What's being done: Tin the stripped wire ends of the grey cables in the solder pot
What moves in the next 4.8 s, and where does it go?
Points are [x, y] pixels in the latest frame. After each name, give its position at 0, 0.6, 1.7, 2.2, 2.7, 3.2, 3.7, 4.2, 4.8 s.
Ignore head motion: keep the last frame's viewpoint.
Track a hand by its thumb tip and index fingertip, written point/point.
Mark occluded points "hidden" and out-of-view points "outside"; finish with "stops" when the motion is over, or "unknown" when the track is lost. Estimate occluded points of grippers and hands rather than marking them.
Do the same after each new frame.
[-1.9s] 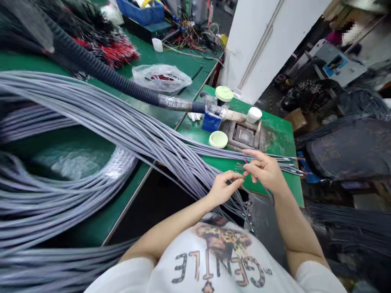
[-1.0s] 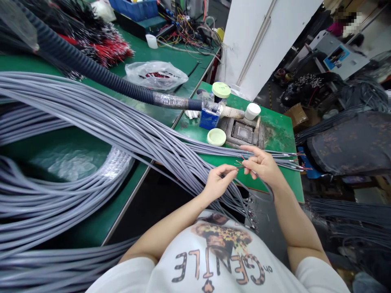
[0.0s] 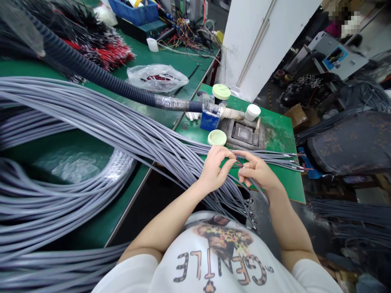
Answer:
grey cable with stripped wire ends: [258, 187] [249, 177] [252, 165] [263, 161] [264, 161] [278, 174] [305, 223] [256, 158] hidden
left hand: [234, 160]/[234, 161] [224, 159]/[225, 157] [215, 159]/[217, 156] [215, 158]/[217, 156] [215, 158]/[217, 156] [219, 159]/[221, 157] [248, 173]/[250, 170] [251, 160]/[251, 158] [260, 193]/[263, 189]
right hand: [238, 172]/[232, 154] [234, 149]/[239, 133] [227, 131]/[226, 124] [248, 132]/[249, 127] [248, 131]/[249, 125] [276, 142]/[286, 126] [383, 245]/[357, 233] [314, 220]/[307, 215] [302, 179]/[289, 177]

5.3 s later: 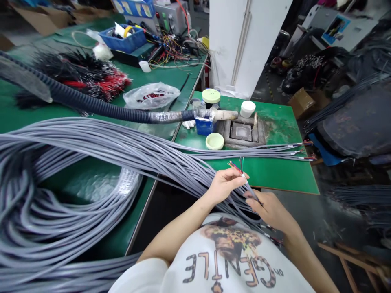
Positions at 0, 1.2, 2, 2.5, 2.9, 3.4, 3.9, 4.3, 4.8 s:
grey cable with stripped wire ends: [253, 195] [254, 193] [251, 187] [262, 205] [259, 197] [249, 175] [238, 169] [239, 163] [236, 168]
left hand: [247, 181]/[244, 182] [242, 178]/[239, 177] [241, 169]/[240, 171] [244, 178]/[247, 175] [247, 182]/[249, 179] [235, 165]/[234, 167] [216, 160]/[219, 162] [207, 157]/[211, 155] [214, 170]/[214, 168]
right hand: [249, 199]/[245, 198] [246, 191]/[245, 194] [245, 185]/[244, 184] [246, 180]/[242, 181] [247, 173]/[244, 177] [239, 167]/[240, 171] [225, 163]/[227, 168] [224, 157]/[229, 163] [219, 165]/[229, 171]

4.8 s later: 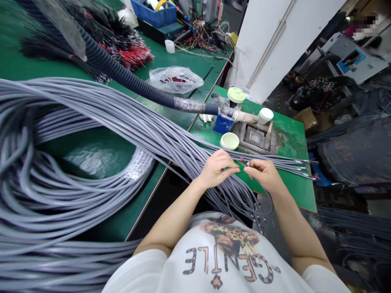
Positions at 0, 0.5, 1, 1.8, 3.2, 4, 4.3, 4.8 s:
grey cable with stripped wire ends: [263, 176] [272, 176] [268, 173] [282, 166] [289, 173] [281, 182] [277, 183] [275, 195]
left hand: [240, 173]/[240, 171] [222, 153]/[220, 153] [221, 152]/[220, 153] [222, 152]/[221, 153] [223, 152]/[222, 152] [269, 168]/[268, 165] [267, 166]/[268, 159] [271, 179]/[274, 181]
right hand: [244, 169]/[252, 176] [237, 140]/[244, 145] [234, 139]/[237, 143] [263, 134]/[266, 138] [271, 145]/[279, 154] [273, 166]/[267, 155] [273, 169]/[272, 153] [279, 166]/[274, 165]

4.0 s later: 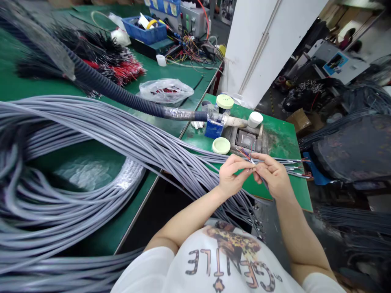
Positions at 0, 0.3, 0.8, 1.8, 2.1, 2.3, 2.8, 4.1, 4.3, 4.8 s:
grey cable with stripped wire ends: [264, 181] [261, 183] [258, 194] [245, 191] [245, 195] [247, 195] [246, 195] [247, 193] [246, 192] [241, 184]
left hand: [252, 168]/[251, 165] [251, 167]/[252, 160] [254, 179]/[259, 181] [251, 189]/[250, 192] [245, 188]/[245, 190] [246, 186]/[246, 188] [245, 186]/[245, 187] [245, 185]/[244, 184] [243, 184]/[242, 184] [242, 179]/[238, 180]
right hand: [256, 166]/[251, 156] [256, 169]/[256, 154] [259, 166]/[256, 165] [251, 158]/[253, 166] [269, 157]/[269, 162] [247, 173]/[250, 176] [244, 169]/[243, 172] [251, 168]/[246, 169] [253, 162]/[251, 164] [241, 164]/[240, 169]

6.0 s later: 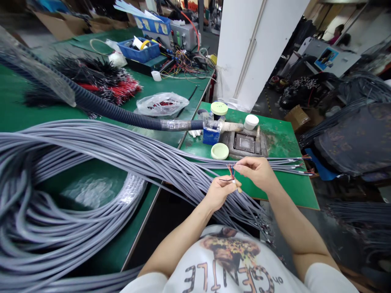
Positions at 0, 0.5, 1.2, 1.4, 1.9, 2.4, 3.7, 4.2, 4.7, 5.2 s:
grey cable with stripped wire ends: [239, 191] [242, 200] [237, 192] [231, 183] [262, 171] [261, 140] [278, 136] [277, 138] [277, 138] [257, 195]
left hand: [237, 186]/[239, 185] [238, 193]/[240, 193] [236, 184]/[237, 184] [228, 177]/[232, 178] [217, 164]/[221, 162] [217, 170]/[219, 168] [217, 169]/[218, 166] [217, 170]/[219, 167] [218, 169]/[219, 166] [237, 177]/[244, 176]
right hand: [235, 168]/[236, 172] [240, 151]/[247, 157] [227, 168]/[236, 181] [236, 165]/[236, 174] [241, 163]/[233, 155] [229, 136]/[227, 137] [257, 129]/[254, 130] [258, 130]/[255, 132] [258, 130]/[255, 133] [253, 194]/[246, 190]

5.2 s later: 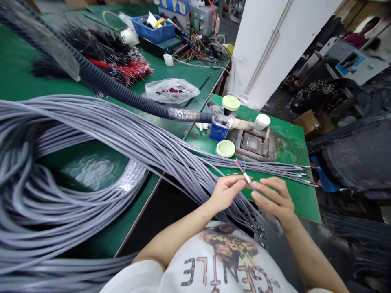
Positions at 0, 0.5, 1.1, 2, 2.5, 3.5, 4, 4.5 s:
grey cable with stripped wire ends: [264, 204] [260, 207] [258, 214] [260, 214] [253, 223] [248, 210] [247, 181] [245, 176]
left hand: [245, 182]/[252, 182] [253, 194]/[255, 195] [254, 197]/[248, 204] [251, 199]/[252, 206] [233, 183]/[230, 178] [231, 183]/[228, 182] [225, 171]/[225, 167] [224, 172]/[226, 171]
right hand: [258, 202]/[253, 198] [256, 214]/[253, 211] [256, 217]/[252, 213] [262, 215]/[257, 207] [243, 201]/[237, 214] [237, 179]/[235, 186] [236, 149]/[241, 155] [231, 147]/[232, 150]

